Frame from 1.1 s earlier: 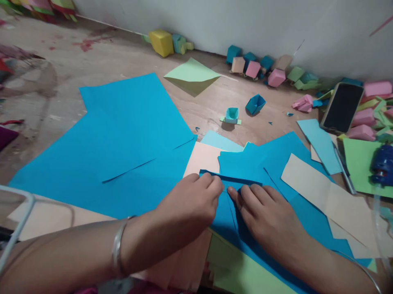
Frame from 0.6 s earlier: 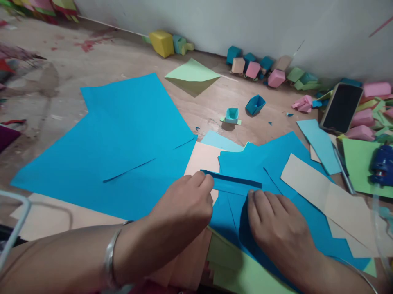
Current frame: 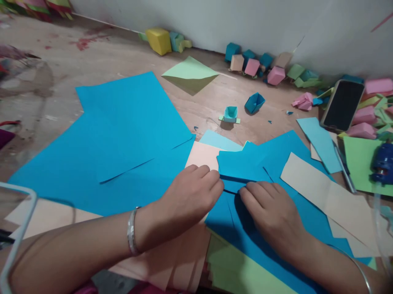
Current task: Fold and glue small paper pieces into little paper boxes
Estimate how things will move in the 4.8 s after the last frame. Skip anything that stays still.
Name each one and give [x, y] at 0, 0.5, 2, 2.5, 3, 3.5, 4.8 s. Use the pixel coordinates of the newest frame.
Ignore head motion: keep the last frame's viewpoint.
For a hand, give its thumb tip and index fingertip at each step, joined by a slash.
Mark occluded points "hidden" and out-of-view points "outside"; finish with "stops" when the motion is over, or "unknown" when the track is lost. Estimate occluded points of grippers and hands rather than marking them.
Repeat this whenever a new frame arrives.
blue paper strip: [232, 184] [234, 177] [234, 179] [235, 176] [235, 173] [234, 174] [229, 168]
left hand: [213, 187]/[211, 196] [212, 177]/[206, 178] [212, 181]/[210, 192] [212, 172]/[211, 180] [215, 170]/[210, 170] [222, 187]/[227, 179] [200, 184]/[202, 192]
right hand: [247, 197]/[243, 196] [252, 186]/[256, 189] [261, 193]/[258, 204] [262, 181]/[259, 189] [260, 180]/[257, 182] [248, 192]/[237, 175] unknown

